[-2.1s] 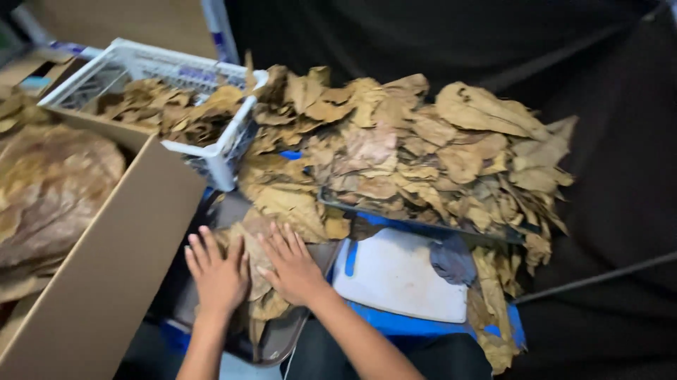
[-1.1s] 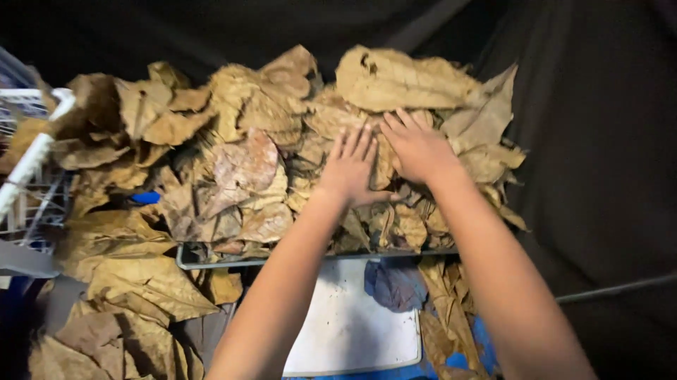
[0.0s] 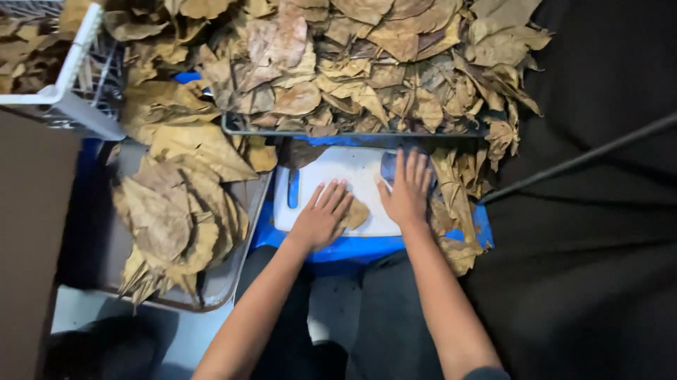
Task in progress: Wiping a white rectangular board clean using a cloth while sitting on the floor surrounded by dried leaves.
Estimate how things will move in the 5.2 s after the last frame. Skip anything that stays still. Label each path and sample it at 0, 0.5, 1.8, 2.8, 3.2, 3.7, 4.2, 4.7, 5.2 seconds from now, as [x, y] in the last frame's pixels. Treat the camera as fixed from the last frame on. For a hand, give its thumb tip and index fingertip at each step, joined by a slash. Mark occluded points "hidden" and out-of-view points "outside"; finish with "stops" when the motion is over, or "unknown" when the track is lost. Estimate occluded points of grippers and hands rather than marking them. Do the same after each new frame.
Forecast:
blue-gray cloth: [398, 169] [373, 181] [340, 189] [366, 170] [330, 195] [373, 170] [354, 175] [329, 203] [362, 180]
small tan dried leaf: [353, 213] [345, 209] [354, 174] [343, 189] [355, 194] [348, 194] [341, 198] [353, 192] [342, 199]
left hand: [345, 228]/[350, 193] [345, 221]/[339, 185] [336, 222]/[328, 199] [337, 212]/[334, 197] [320, 218]/[316, 211] [333, 210]/[313, 180] [330, 211]/[311, 179] [318, 219]/[311, 187] [329, 211]/[315, 182]
right hand: [379, 185]/[401, 152] [378, 200]/[375, 176] [346, 214]/[346, 186] [362, 191]/[374, 177] [331, 223]/[331, 190] [365, 189]/[378, 174] [351, 200]/[355, 171] [336, 232]/[327, 198] [350, 198]/[365, 183]

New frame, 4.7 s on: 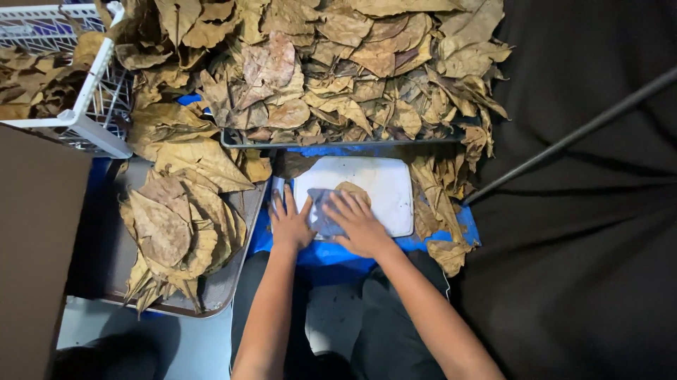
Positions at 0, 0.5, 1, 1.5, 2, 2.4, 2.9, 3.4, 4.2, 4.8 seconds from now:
blue-gray cloth: [327, 211] [358, 185] [378, 177] [328, 210] [359, 182] [334, 207] [370, 180] [325, 211] [331, 206] [351, 190]
small tan dried leaf: [351, 197] [339, 205] [346, 203] [354, 199] [343, 204] [353, 194] [346, 202] [354, 198] [355, 195] [340, 204]
left hand: [318, 228]/[309, 197] [327, 219]/[312, 191] [328, 219]/[312, 191] [321, 224]/[311, 195] [328, 219]/[312, 192] [324, 222]/[314, 190] [329, 219]/[315, 192] [320, 222]/[311, 199] [324, 219]/[312, 196] [329, 219]/[315, 192]
right hand: [336, 239]/[324, 206] [347, 205]/[362, 188] [363, 193]/[369, 174] [327, 235]/[326, 195] [360, 202]/[365, 176] [342, 236]/[328, 203] [368, 199]/[372, 169] [340, 238]/[323, 204] [342, 229]/[329, 198] [352, 214]/[352, 176]

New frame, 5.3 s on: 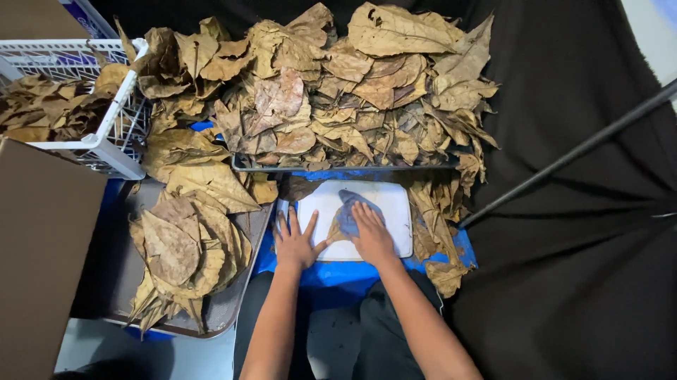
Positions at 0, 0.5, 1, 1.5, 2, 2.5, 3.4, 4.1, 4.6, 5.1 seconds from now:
blue-gray cloth: [357, 211] [337, 223] [356, 207] [344, 215] [320, 234] [360, 204] [358, 207] [359, 207] [335, 224] [354, 211]
small tan dried leaf: [340, 226] [357, 216] [343, 225] [348, 222] [354, 218] [344, 225] stops
right hand: [354, 238]/[353, 206] [342, 249]/[333, 217] [354, 223]/[360, 194] [341, 234]/[343, 208] [331, 259]/[317, 229] [358, 227]/[359, 196] [359, 232]/[357, 199] [357, 230]/[359, 202] [348, 250]/[335, 220] [357, 234]/[349, 198]

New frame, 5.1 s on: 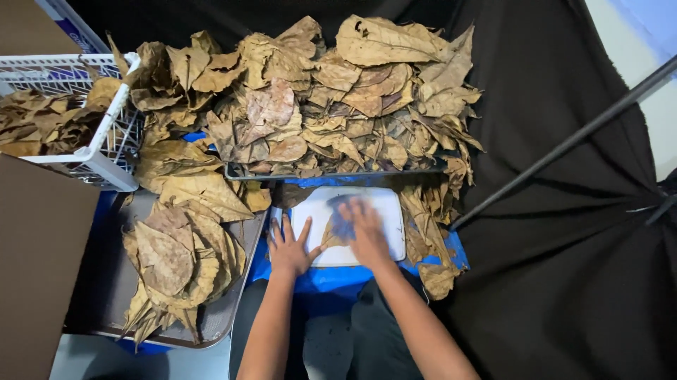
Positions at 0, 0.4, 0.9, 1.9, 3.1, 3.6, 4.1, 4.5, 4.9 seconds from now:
blue-gray cloth: [346, 215] [336, 224] [324, 240] [333, 227] [352, 213] [335, 220] [324, 236] [356, 207] [327, 230]
small tan dried leaf: [333, 233] [339, 229] [347, 223] hidden [338, 231] [328, 239] [348, 223] [337, 229] [353, 222]
right hand: [350, 238]/[341, 202] [343, 247]/[336, 217] [344, 262]/[318, 235] [346, 251]/[332, 223] [359, 234]/[350, 204] [347, 244]/[333, 213] [340, 259]/[318, 232] [357, 232]/[355, 202] [342, 254]/[323, 225]

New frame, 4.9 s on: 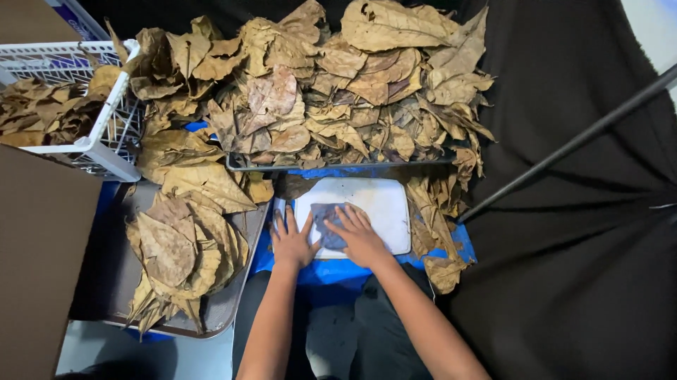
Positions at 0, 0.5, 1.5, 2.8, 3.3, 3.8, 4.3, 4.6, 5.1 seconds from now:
blue-gray cloth: [331, 225] [354, 203] [328, 228] [358, 206] [351, 209] [332, 230] [344, 217] [337, 224] [357, 199]
small tan dried leaf: [358, 216] [339, 225] [354, 215] [343, 225] [340, 227] [355, 214] [335, 233] [339, 229] [346, 224]
left hand: [323, 239]/[310, 214] [325, 238]/[312, 211] [320, 239]/[308, 218] [327, 239]/[313, 212] [329, 238]/[315, 211] [323, 238]/[314, 213] [327, 248]/[328, 230] [337, 260]/[328, 230] [341, 257]/[328, 231]
right hand: [346, 249]/[327, 220] [358, 228]/[351, 194] [346, 252]/[323, 224] [362, 232]/[357, 196] [357, 236]/[351, 205] [348, 254]/[327, 227] [348, 236]/[343, 206] [356, 246]/[337, 221] [360, 222]/[359, 194]

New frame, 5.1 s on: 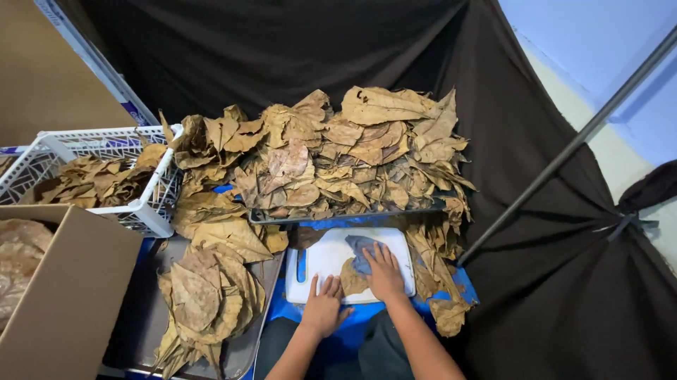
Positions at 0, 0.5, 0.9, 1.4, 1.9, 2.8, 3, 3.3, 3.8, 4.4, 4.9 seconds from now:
blue-gray cloth: [364, 253] [341, 267] [367, 252] [347, 264] [350, 262] [348, 265] [343, 268] [367, 254] [342, 268] [355, 259] [362, 255]
small tan dried leaf: [354, 277] [345, 288] [354, 276] [350, 286] [350, 282] [349, 286] [351, 282] [353, 276] stops
left hand: [351, 309]/[338, 285] [342, 299]/[338, 293] stops
right hand: [368, 276]/[365, 248] [348, 289]/[341, 262] [369, 273]/[368, 247] [355, 286]/[348, 258] [348, 277]/[349, 249] [356, 283]/[348, 250] [355, 291]/[344, 264] [369, 276]/[369, 251] [356, 292]/[343, 265] [363, 283]/[353, 247] [368, 278]/[364, 251]

